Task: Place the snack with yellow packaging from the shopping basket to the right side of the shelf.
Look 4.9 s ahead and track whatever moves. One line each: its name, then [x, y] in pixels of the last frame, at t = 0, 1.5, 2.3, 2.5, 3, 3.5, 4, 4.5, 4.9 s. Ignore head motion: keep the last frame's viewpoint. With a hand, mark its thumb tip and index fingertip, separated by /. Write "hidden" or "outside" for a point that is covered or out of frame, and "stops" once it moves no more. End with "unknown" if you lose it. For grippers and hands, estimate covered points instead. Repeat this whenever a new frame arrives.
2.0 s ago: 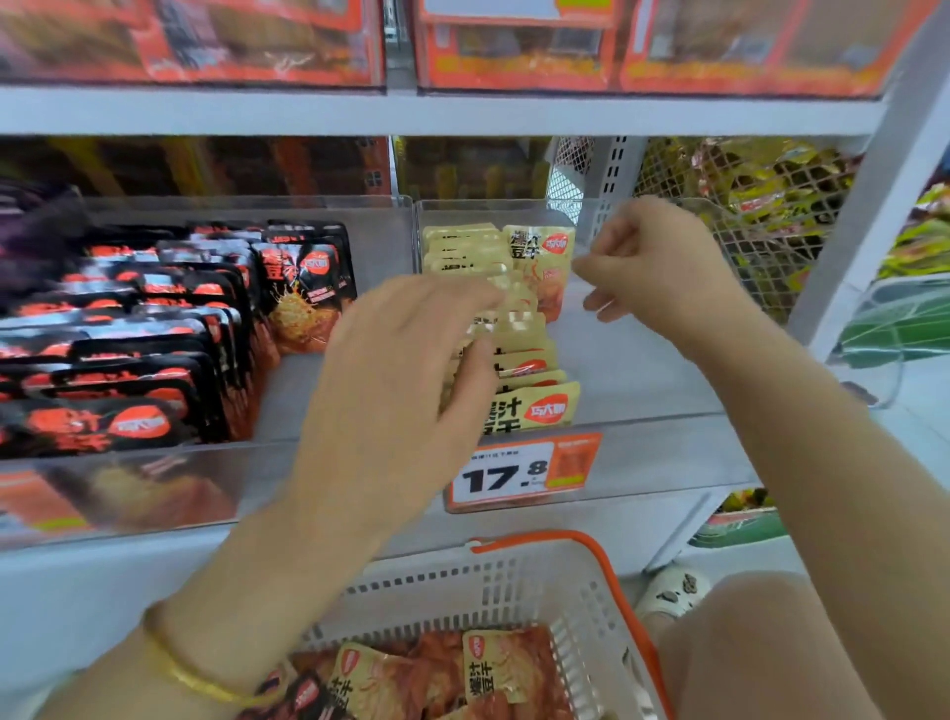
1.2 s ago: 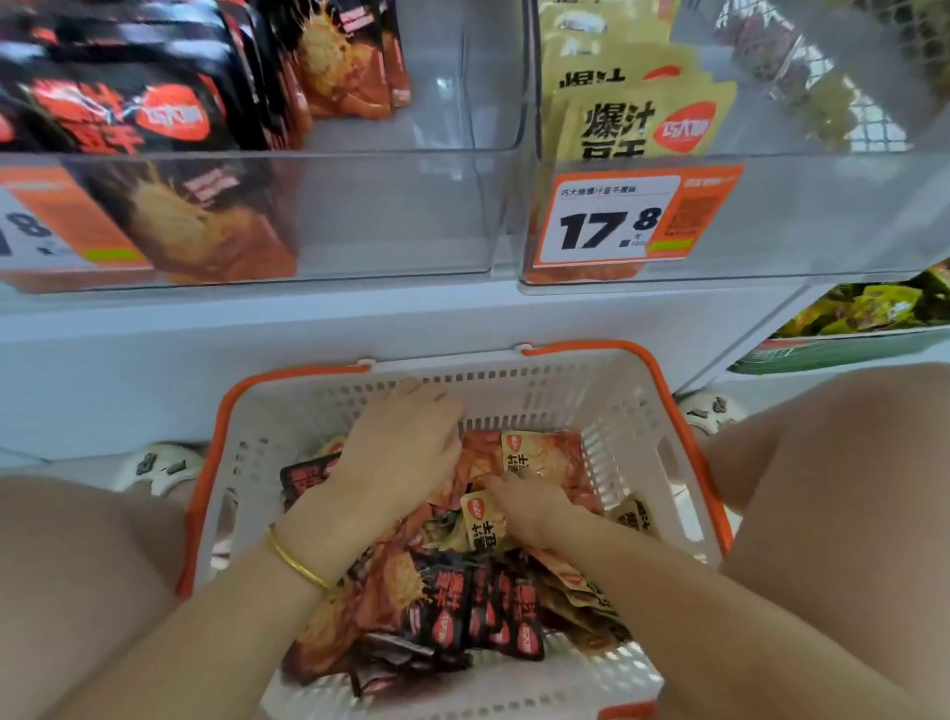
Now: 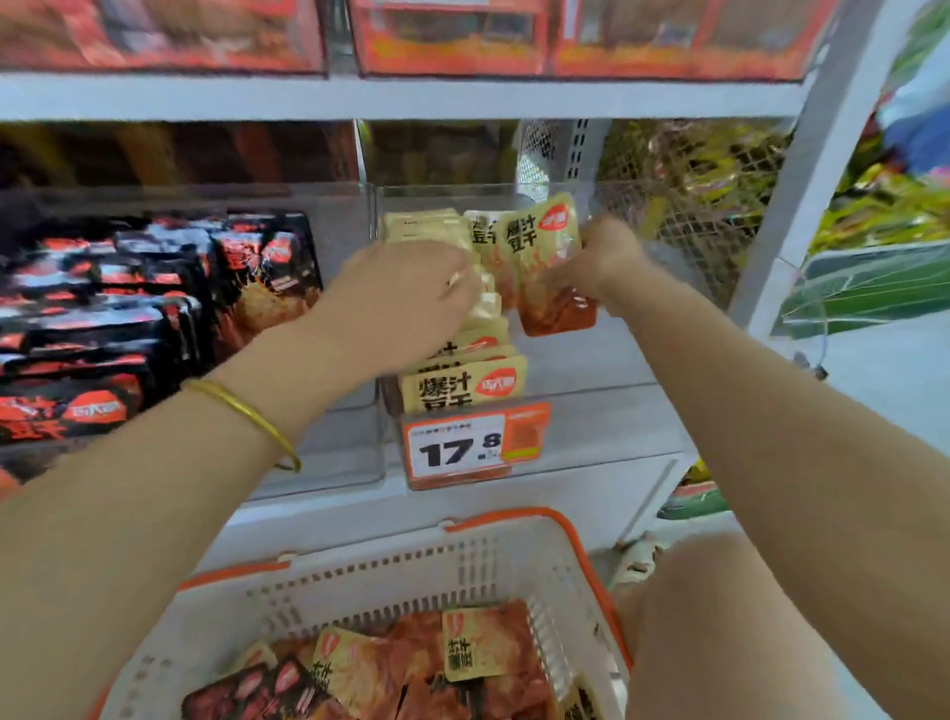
yellow snack packet: [545, 267] hidden [483, 268] [483, 268] hidden hidden hidden hidden hidden
yellow snack packet: hidden outside [392, 627] [432, 566] [518, 272] [504, 260] stops
left hand: [482, 270]/[464, 278] [393, 664]/[408, 656] [396, 599]/[392, 578] [424, 501]/[419, 463] [477, 272]/[449, 289] [472, 275]/[449, 302] [417, 566]/[444, 535] [409, 649]/[426, 641] [439, 698]/[439, 637]
right hand: [541, 279]/[557, 263] outside [440, 517]/[442, 586] [432, 582]/[411, 542] [516, 283]/[531, 273] [492, 279]/[517, 280] [536, 381]/[552, 375] outside [477, 651]/[473, 648]

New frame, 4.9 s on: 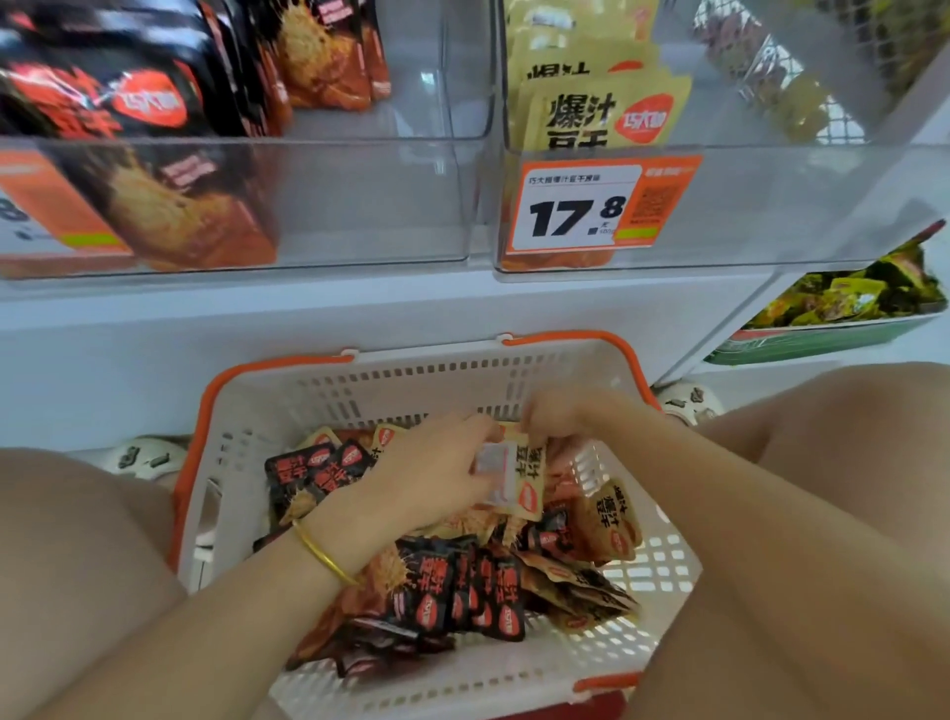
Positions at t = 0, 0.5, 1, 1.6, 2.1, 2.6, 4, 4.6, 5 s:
yellow snack packet: [509, 475] [497, 407] outside [614, 23] outside outside outside hidden hidden
yellow snack packet: hidden hidden hidden hidden hidden hidden outside [616, 18] outside
left hand: [505, 470]/[503, 426] [483, 369]/[478, 348] outside outside/[563, 46] [567, 27]/[592, 12] [502, 398]/[523, 391] outside outside/[568, 44] [592, 122]/[612, 132]
right hand: [534, 444]/[527, 443] [521, 310]/[503, 388] outside [610, 51]/[641, 39] [769, 48]/[803, 40] [578, 491]/[575, 480] outside [606, 82]/[622, 84] [727, 53]/[761, 31]

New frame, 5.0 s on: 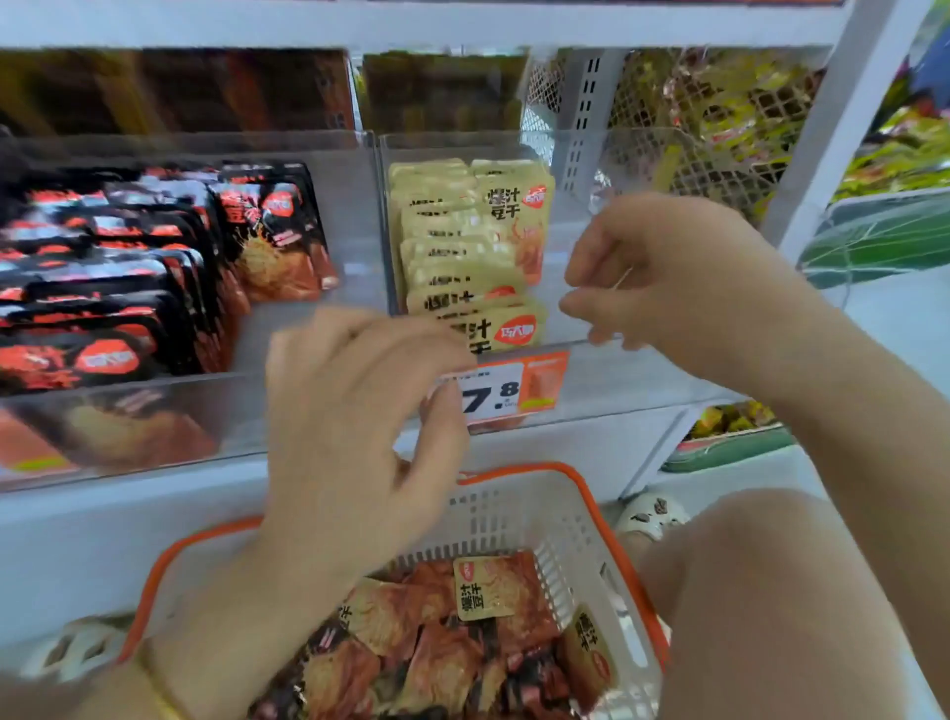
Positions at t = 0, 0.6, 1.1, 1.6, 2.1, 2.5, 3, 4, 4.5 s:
yellow snack packet: [588, 652] [566, 682] [474, 656] [516, 542] [546, 240] [519, 226] [532, 239] stops
yellow snack packet: hidden hidden hidden hidden hidden hidden hidden [520, 679] [477, 537]
left hand: [449, 374]/[475, 367] [449, 589]/[472, 570] [474, 588]/[467, 553] [511, 499]/[491, 488] [505, 241]/[480, 246] [497, 249]/[480, 269] [477, 443]/[498, 410] [456, 595]/[464, 581] [462, 533]/[463, 518]
right hand: [559, 297]/[576, 288] [567, 589]/[596, 614] [488, 618]/[460, 551] [510, 572]/[482, 506] [538, 275]/[558, 257] [518, 260]/[543, 269] [576, 321]/[583, 315] [504, 637]/[521, 648] [533, 426]/[524, 524]

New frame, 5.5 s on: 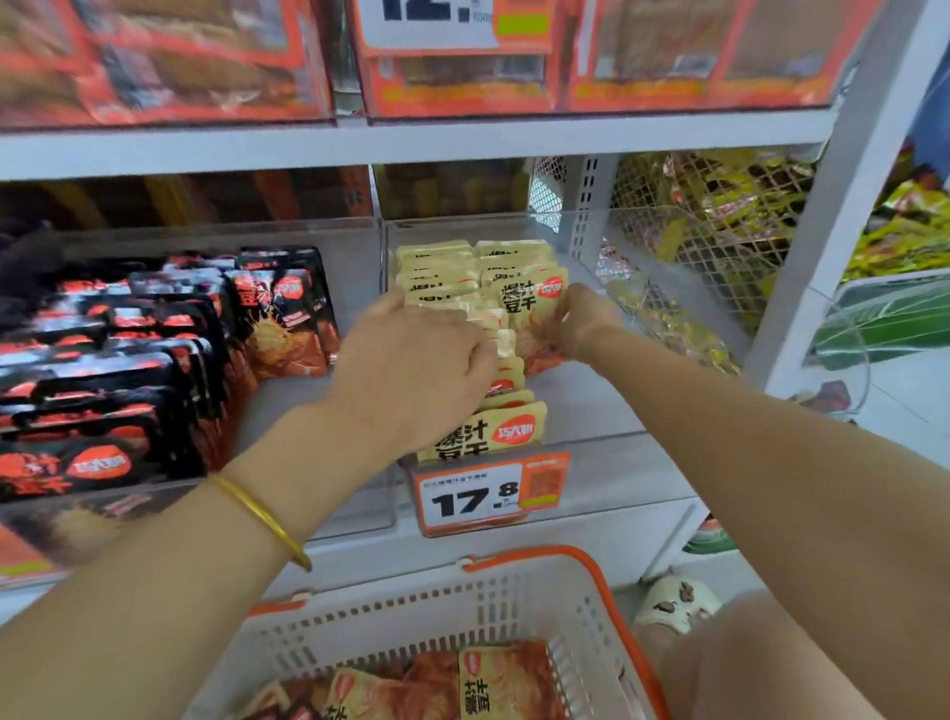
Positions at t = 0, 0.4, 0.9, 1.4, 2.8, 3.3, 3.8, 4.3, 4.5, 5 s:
yellow snack packet: [503, 680] [503, 680] [503, 680] [494, 701] [541, 325] [527, 327] stops
yellow snack packet: hidden hidden hidden hidden outside outside outside outside [506, 695] outside
left hand: [486, 328]/[460, 374] [489, 315]/[470, 351] [454, 713]/[473, 690] [392, 705]/[404, 699] [490, 360]/[473, 356] [483, 358]/[486, 337] [448, 710]/[464, 689] [424, 707]/[439, 706] [438, 696]/[440, 675] [429, 658]/[447, 641]
right hand: [530, 324]/[554, 316] [545, 325]/[570, 305] [515, 699]/[519, 702] [519, 710]/[508, 662] [544, 338]/[563, 334] [558, 343]/[587, 326] outside outside/[544, 706] [507, 702]/[516, 661] [460, 706]/[454, 674]

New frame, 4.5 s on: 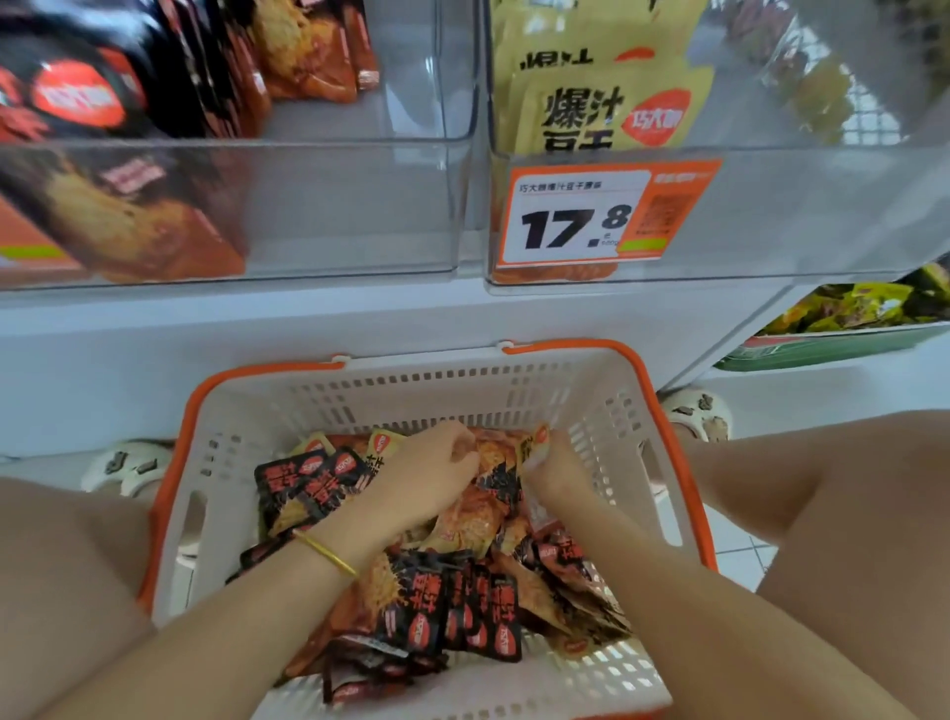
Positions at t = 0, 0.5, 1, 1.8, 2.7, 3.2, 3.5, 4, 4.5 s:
yellow snack packet: [533, 457] [510, 464] outside [681, 3] [681, 3] [681, 3] [681, 3] hidden hidden
yellow snack packet: hidden hidden hidden hidden [572, 554] [507, 436] [556, 388] [708, 38] [655, 37]
left hand: [480, 445]/[479, 433] [492, 399]/[513, 384] outside outside/[613, 3] [491, 453]/[508, 444] [505, 428]/[502, 402] [535, 368]/[536, 316] outside outside/[591, 43]
right hand: [531, 464]/[541, 436] [522, 440]/[513, 417] [768, 4]/outside [719, 15]/outside [552, 516]/[556, 513] [556, 363]/[548, 425] [564, 416]/[541, 381] [698, 88]/[712, 57] [629, 115]/[649, 111]

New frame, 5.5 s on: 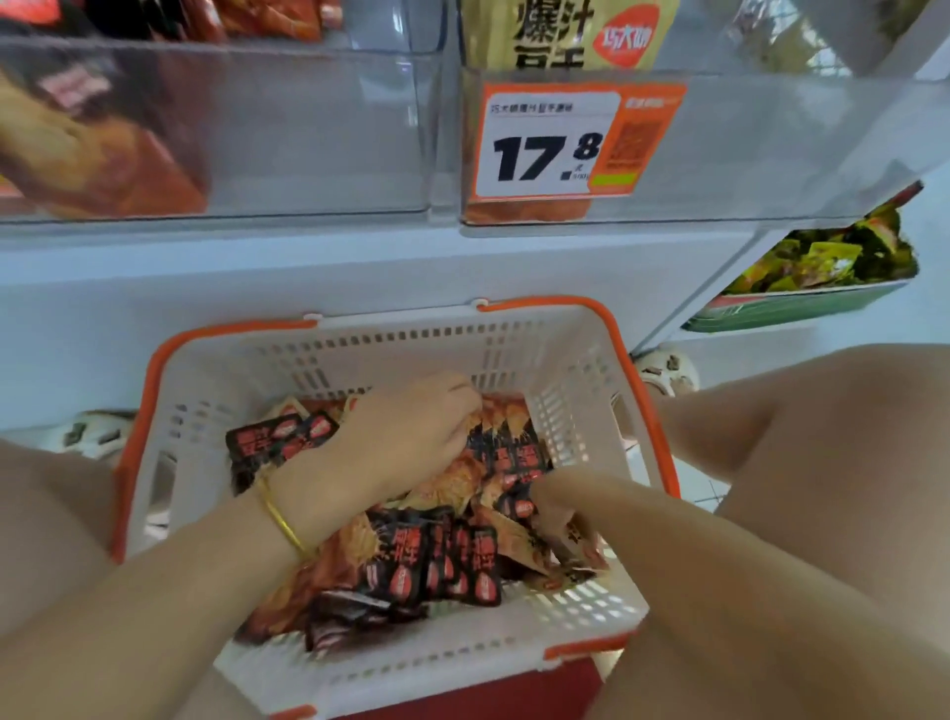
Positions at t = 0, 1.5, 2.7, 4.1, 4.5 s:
yellow snack packet: [564, 537] outside hidden outside outside
yellow snack packet: hidden hidden [521, 508] [659, 7] outside
left hand: [471, 407]/[487, 402] outside [476, 414]/[491, 409] outside outside
right hand: [549, 522]/[558, 514] [604, 61]/[619, 70] [536, 555]/[539, 534] [661, 45]/[678, 22] [631, 29]/[660, 41]

